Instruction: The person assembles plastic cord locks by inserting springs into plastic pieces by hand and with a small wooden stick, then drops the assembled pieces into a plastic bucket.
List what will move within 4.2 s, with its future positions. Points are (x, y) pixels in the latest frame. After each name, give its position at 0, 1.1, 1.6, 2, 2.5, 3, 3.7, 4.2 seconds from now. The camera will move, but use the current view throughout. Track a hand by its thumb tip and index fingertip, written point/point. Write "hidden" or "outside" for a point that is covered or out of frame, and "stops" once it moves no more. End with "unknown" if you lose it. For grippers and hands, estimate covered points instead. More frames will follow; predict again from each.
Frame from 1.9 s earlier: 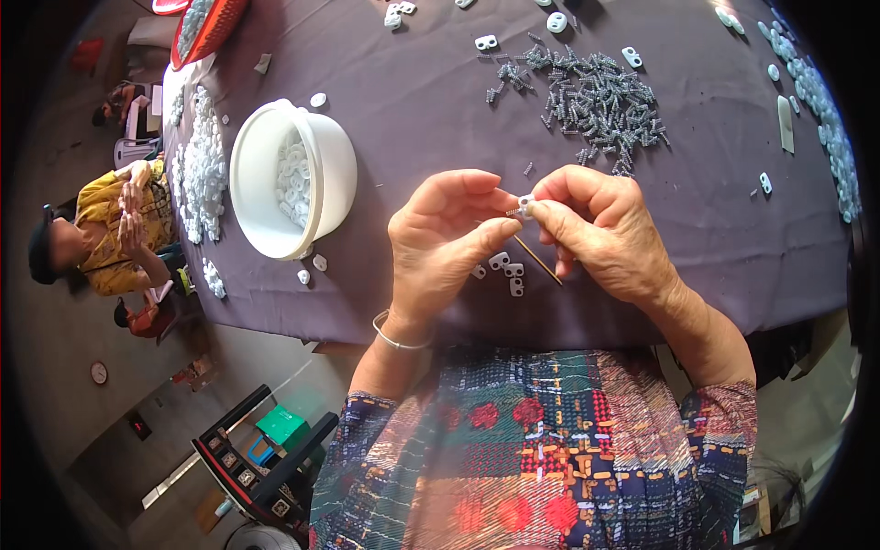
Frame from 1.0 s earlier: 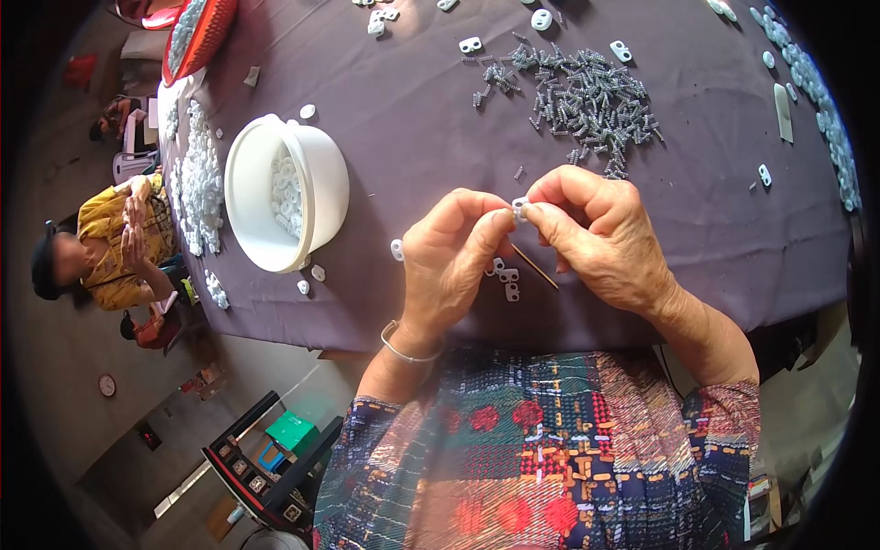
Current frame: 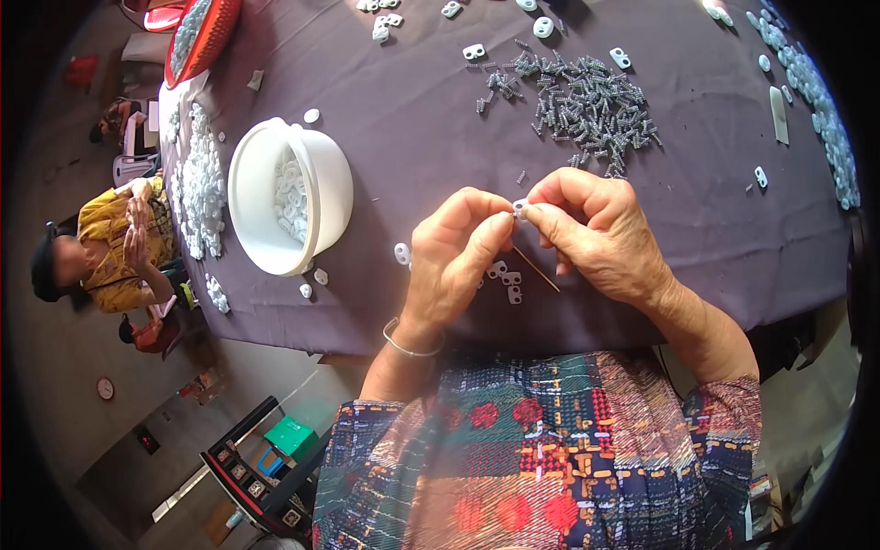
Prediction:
white oval cord lock housing: (401, 253) (401, 253) (401, 253) (401, 253) (456, 215) (472, 196) (464, 204) (458, 211)
left hand: (504, 217)/(511, 214) (508, 210)/(503, 212) (469, 237)/(454, 224) (413, 273)/(393, 259) (463, 224)/(451, 212) (422, 221)/(411, 204) (467, 204)/(459, 195) (457, 213)/(455, 204)

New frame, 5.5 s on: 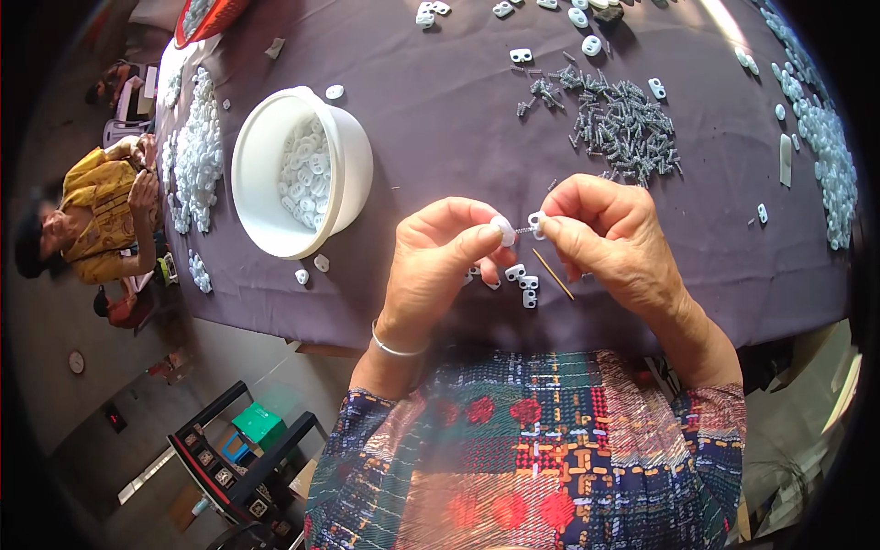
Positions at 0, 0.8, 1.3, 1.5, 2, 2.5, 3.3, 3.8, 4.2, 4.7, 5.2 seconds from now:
white oval cord lock housing: (503, 231) (505, 233) (509, 238) (513, 240) (515, 236) (520, 239) (529, 226) (536, 239) (527, 238) (528, 235) (529, 222)
left hand: (494, 226)/(497, 219) (498, 231)/(498, 227) (503, 233)/(502, 229) (507, 236)/(505, 231) (512, 236)/(508, 232) (515, 242)/(511, 234) (511, 230)/(508, 224) (514, 235)/(515, 236) (506, 234)/(514, 228) (517, 235)/(521, 229) (508, 227)/(515, 223)
right hand: (546, 221)/(547, 230) (542, 225)/(545, 233) (542, 231)/(544, 239) (542, 234)/(545, 239) (540, 231)/(543, 239) (541, 234)/(546, 246) (538, 239)/(544, 218) (542, 256)/(554, 235) (539, 251)/(542, 227) (545, 227)/(544, 235) (541, 231)/(541, 220)

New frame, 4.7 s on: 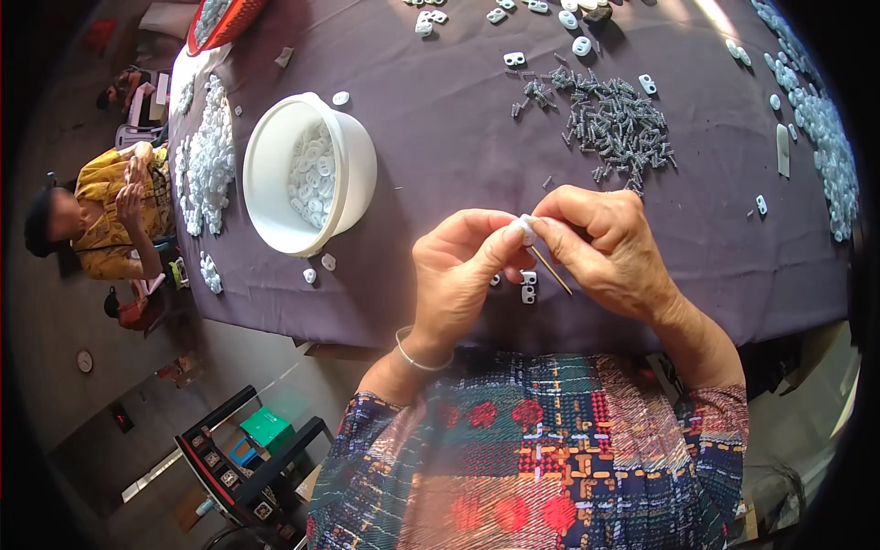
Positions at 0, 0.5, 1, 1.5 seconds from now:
right hand: (541, 219)/(541, 228) (538, 224)/(537, 213) (540, 249)/(557, 231) (540, 249)/(556, 240)

